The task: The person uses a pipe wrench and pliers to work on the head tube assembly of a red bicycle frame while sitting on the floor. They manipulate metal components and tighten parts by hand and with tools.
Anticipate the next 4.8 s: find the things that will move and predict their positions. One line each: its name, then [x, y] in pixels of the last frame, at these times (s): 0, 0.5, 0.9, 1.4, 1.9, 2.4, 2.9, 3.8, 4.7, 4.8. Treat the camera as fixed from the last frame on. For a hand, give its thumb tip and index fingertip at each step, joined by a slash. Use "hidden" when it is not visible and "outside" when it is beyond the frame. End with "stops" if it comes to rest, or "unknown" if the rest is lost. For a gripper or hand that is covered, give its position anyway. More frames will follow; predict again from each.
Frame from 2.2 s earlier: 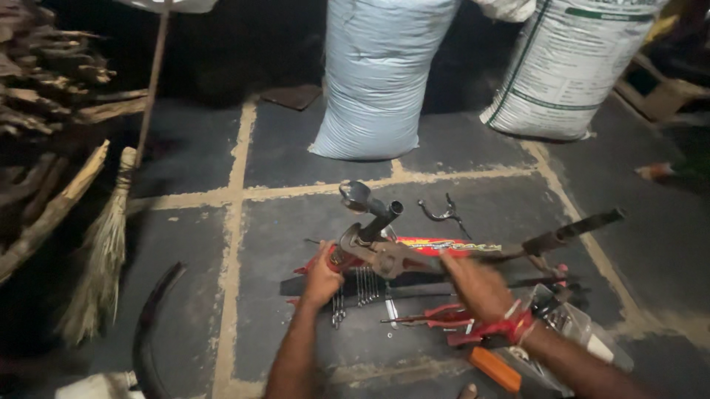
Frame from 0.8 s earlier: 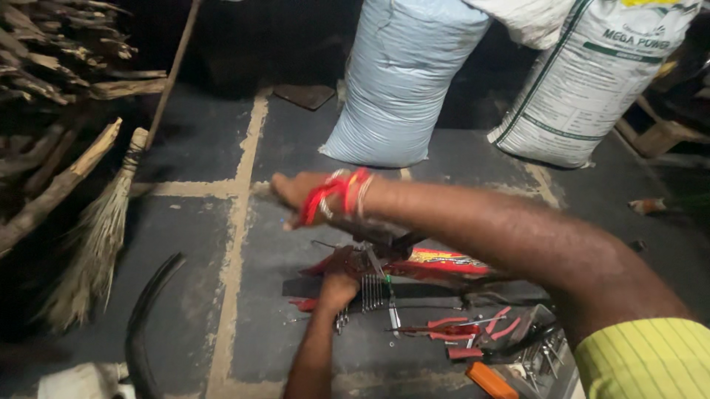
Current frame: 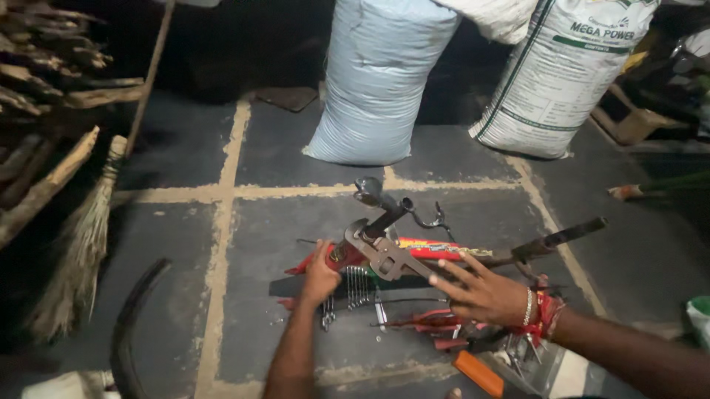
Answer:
pipe wrench: [407, 265] [407, 250] [383, 210] [354, 202] [329, 232] [375, 284] [402, 266] [359, 197] [346, 282] [367, 285]
right hand: [468, 312]/[466, 305] [468, 255]/[449, 248] [405, 196]/[402, 182] [334, 162]/[344, 183] [285, 252]/[294, 229] [388, 330]/[392, 324] [428, 292]/[420, 278] [344, 167]/[334, 150] [312, 372]/[303, 363] [367, 393]/[367, 386]

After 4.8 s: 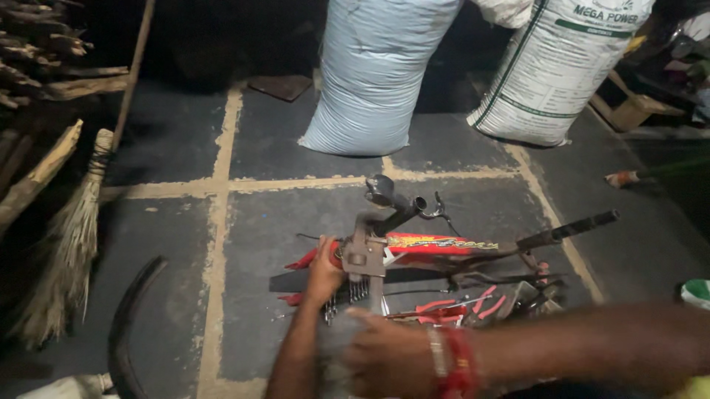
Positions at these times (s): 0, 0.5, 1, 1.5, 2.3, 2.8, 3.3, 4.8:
pipe wrench: [374, 283] [413, 264] [396, 226] [373, 188] [351, 273] [405, 278] [417, 249] [332, 252]
right hand: [376, 394]/[376, 386] [470, 314]/[457, 308] [462, 204]/[435, 186] [343, 138]/[356, 104] [307, 377]/[301, 362] [456, 382]/[453, 364] [468, 245]/[466, 221] [254, 319]/[248, 313]

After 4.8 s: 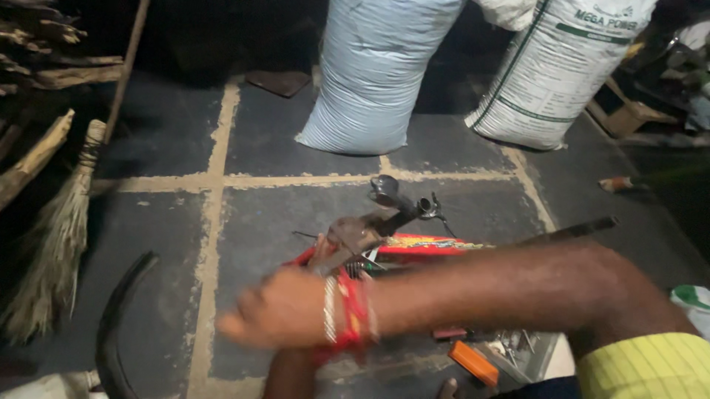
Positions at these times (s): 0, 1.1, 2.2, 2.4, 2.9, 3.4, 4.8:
pipe wrench: [333, 257] [407, 253] [346, 241] [377, 285] [409, 280] [411, 253] [405, 284]
red bicycle frame with fork and stem: [430, 245] [437, 257] [433, 246] [432, 252] stops
left hand: [341, 264]/[336, 244] [336, 278]/[329, 241] [343, 271]/[334, 240] [345, 270]/[332, 241] [337, 278]/[329, 240] [337, 278]/[329, 239] [336, 272]/[332, 239]
right hand: [253, 325]/[247, 319] [474, 241]/[468, 229] [270, 314]/[251, 303] outside/[384, 396] [464, 362]/[457, 345] [471, 251]/[476, 242] [467, 387]/[446, 374]

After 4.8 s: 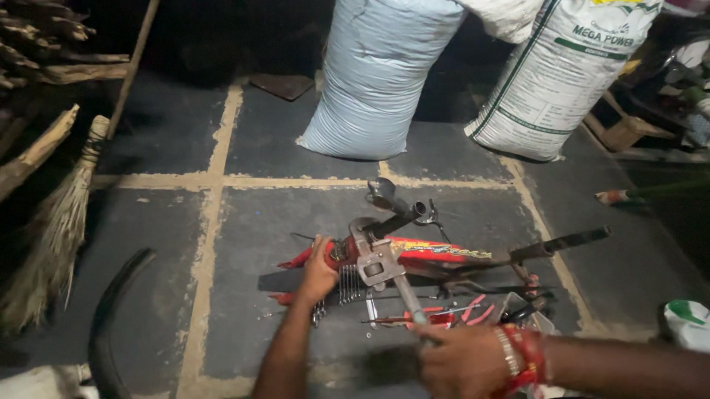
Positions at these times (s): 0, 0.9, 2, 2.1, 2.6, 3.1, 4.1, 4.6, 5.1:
pipe wrench: [399, 283] [406, 260] [398, 307] [398, 313] [404, 318] stops
red bicycle frame with fork and stem: [433, 254] [426, 247] [440, 246] [440, 246] [442, 248] [438, 246] [456, 247] stops
left hand: [332, 270]/[329, 236] [329, 269]/[322, 235] [381, 242]/[368, 219] [386, 247]/[372, 215] [399, 229]/[385, 208] [356, 241]/[347, 209] [388, 228]/[381, 213] [368, 238]/[370, 222] [375, 223]/[379, 214]
right hand: [457, 386]/[437, 373] [440, 274]/[458, 255] [417, 307]/[422, 288] [415, 312]/[424, 296] [413, 320]/[425, 303] [438, 330]/[433, 301] [392, 247]/[400, 205] [388, 237]/[387, 218] [394, 219]/[390, 210]

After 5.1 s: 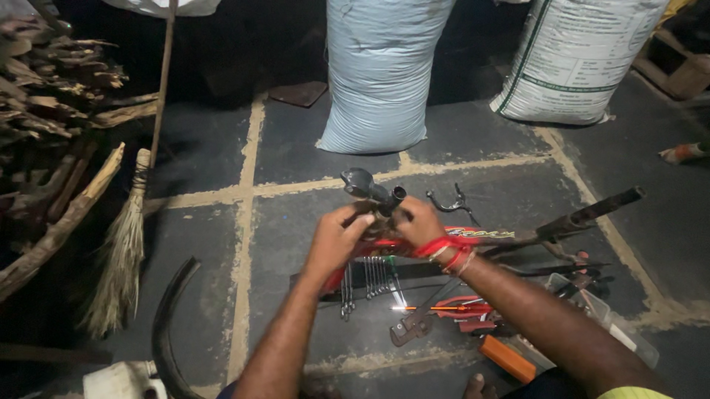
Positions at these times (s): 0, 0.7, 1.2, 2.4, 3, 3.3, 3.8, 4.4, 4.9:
red bicycle frame with fork and stem: [457, 238] [430, 238] [429, 238] [433, 232] [425, 235] [430, 234] [424, 232] [427, 234] [414, 234]
left hand: [366, 219]/[371, 210] [361, 239]/[364, 217] [374, 226]/[370, 209] [385, 240]/[375, 222] [387, 227]/[371, 215] [386, 241]/[375, 216] [376, 232]/[370, 208] [372, 223]/[364, 197] [329, 245]/[324, 233]
right hand: [394, 213]/[389, 205] [397, 200]/[388, 179] [387, 207]/[385, 184] [383, 222]/[369, 201] [371, 167]/[363, 164] [391, 220]/[373, 199] [378, 185]/[380, 183] [376, 211]/[370, 181] [376, 179]/[365, 183]

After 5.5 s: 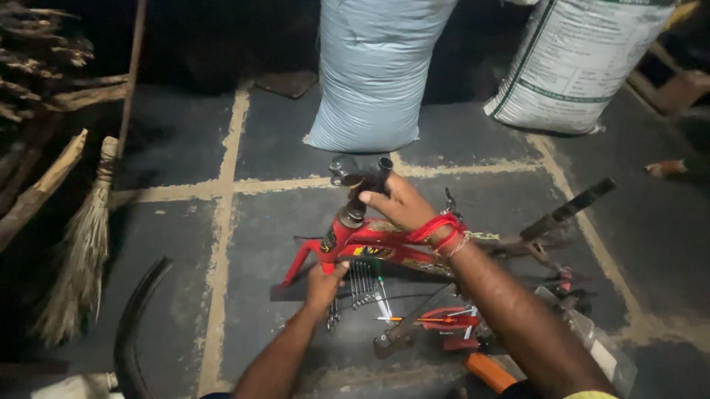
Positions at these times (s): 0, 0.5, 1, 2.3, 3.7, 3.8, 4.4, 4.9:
red bicycle frame with fork and stem: [413, 244] [433, 190] [420, 195] [398, 231] [413, 225] [408, 227] [415, 224] [419, 224]
left hand: [348, 262]/[345, 260] [342, 205]/[335, 197] [308, 205]/[287, 195] [354, 258]/[343, 241] [384, 202]/[378, 184] [389, 195]/[380, 179] [392, 218]/[383, 174] [387, 213]/[385, 187]
right hand: [364, 198]/[355, 186] [463, 104]/[451, 83] [438, 127]/[432, 96] [363, 192]/[357, 176] [402, 178]/[393, 156] [394, 182]/[390, 157] [393, 175]/[400, 157] [421, 183]/[411, 160]

